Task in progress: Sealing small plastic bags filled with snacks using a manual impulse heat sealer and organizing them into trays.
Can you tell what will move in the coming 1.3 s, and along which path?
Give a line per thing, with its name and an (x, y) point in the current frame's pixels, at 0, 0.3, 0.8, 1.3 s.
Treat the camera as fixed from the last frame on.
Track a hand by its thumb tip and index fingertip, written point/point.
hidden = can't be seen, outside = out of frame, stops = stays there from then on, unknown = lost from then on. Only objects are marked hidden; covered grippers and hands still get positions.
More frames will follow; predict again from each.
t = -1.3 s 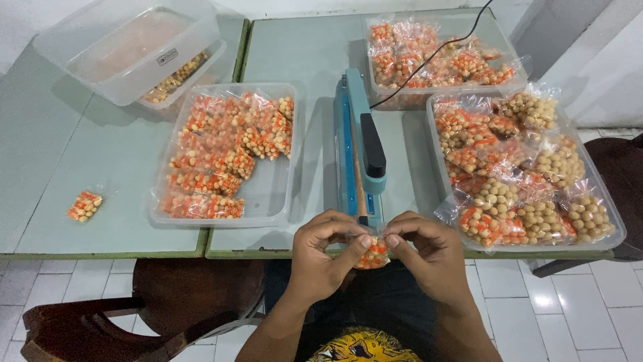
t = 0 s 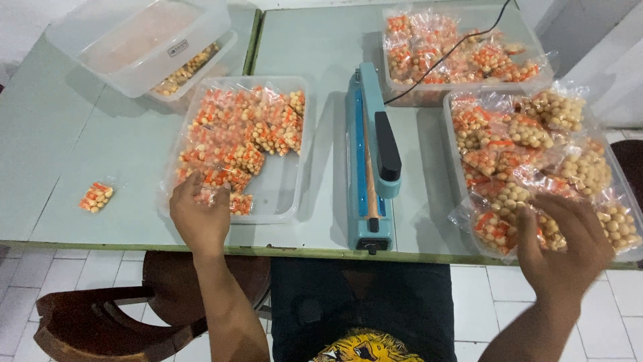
small bag of orange and beige snacks: (206, 197) (205, 198) (200, 199) (193, 201)
small bag of orange and beige snacks: (241, 204) (241, 204) (229, 198) (308, 217)
left hand: (224, 187)/(200, 171) (220, 196)/(204, 188) (208, 191)/(208, 176) (286, 222)/(300, 224)
right hand: (531, 202)/(533, 205) (554, 232)/(549, 242) (512, 244)/(510, 248) (399, 276)/(401, 261)

